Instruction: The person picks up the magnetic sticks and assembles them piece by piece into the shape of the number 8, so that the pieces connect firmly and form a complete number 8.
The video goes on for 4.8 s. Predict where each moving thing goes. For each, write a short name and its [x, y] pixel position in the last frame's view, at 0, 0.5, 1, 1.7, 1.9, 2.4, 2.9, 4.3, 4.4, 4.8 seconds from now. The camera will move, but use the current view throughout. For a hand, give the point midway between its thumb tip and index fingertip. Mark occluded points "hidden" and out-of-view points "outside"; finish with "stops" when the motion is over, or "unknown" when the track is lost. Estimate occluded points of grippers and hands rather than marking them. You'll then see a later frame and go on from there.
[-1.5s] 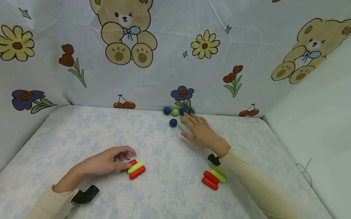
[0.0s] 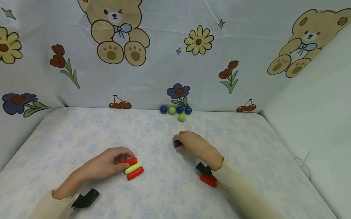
red magnetic stick: [129, 162] [155, 148] [167, 148] [169, 150] [170, 150] [170, 150] [172, 150] [175, 149] stops
blue magnetic ball: [178, 144] [183, 147] [184, 147] [183, 149] [183, 149] [182, 149] [183, 149] [186, 147] stops
left hand: [135, 162] [158, 150] [171, 150] [173, 151] [173, 151] [173, 151] [174, 152] [186, 118] stops
right hand: [178, 148] [181, 151] [183, 150] [182, 151] [182, 151] [181, 151] [180, 151] [184, 151] stops

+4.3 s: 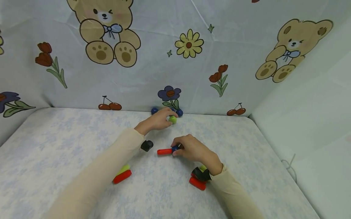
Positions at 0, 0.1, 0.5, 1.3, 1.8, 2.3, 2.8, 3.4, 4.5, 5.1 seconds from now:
green magnetic ball: [173, 120] [173, 120] [173, 119] [163, 124] [159, 132] [152, 143] [153, 149] stops
yellow-green magnetic stick: [123, 170] [123, 170] [123, 170] [123, 170] [123, 170] [123, 170] [123, 170] [123, 170] [121, 170] [120, 163]
left hand: [176, 120] [176, 121] [176, 120] [169, 127] [165, 135] [158, 146] [158, 151] [153, 145] [128, 171] [128, 164]

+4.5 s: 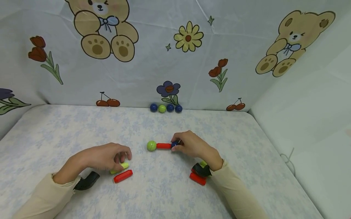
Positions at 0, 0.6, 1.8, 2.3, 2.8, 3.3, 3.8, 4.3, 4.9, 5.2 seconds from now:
yellow-green magnetic stick: [120, 168] [120, 160] [135, 156] [141, 157] [145, 160] [145, 159] [146, 159] [148, 160] stops
left hand: [128, 168] [128, 162] [145, 156] [149, 157] [153, 160] [154, 159] stops

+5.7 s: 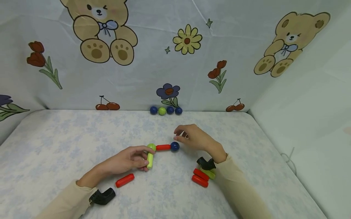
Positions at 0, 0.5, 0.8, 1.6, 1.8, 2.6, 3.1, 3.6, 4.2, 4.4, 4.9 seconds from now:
blue magnetic ball: [178, 111] [178, 111] [178, 111] [179, 115] [180, 116] [182, 122] [177, 129] [172, 139] [157, 157] [155, 160] [152, 167]
right hand: [176, 137] [179, 113] [179, 109] [178, 116] [179, 118] [179, 122] [175, 132] [169, 142] [154, 161] [152, 166] [149, 172]

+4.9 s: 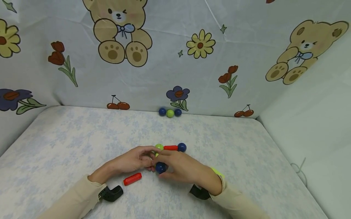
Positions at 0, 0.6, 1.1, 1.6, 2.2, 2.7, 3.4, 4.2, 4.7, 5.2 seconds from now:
right hand: [158, 173] [157, 176] [157, 177] [157, 177] [156, 178] [158, 177] [182, 173] [206, 172] [215, 171] [216, 172]

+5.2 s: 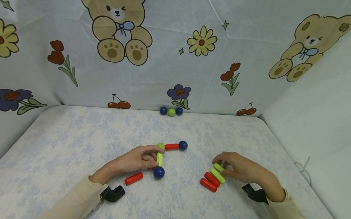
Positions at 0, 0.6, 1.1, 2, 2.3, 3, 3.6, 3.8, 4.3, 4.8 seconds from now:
yellow-green magnetic stick: [220, 168] [219, 165] [202, 161] [179, 170] [178, 170] [177, 171] [175, 172] [175, 172] [172, 173] [171, 173]
left hand: [163, 160] [162, 165] [161, 172] stops
right hand: [218, 171] [215, 168] [199, 164] [174, 173] [174, 173] [173, 174] [171, 176] [171, 175] [168, 176] [167, 176]

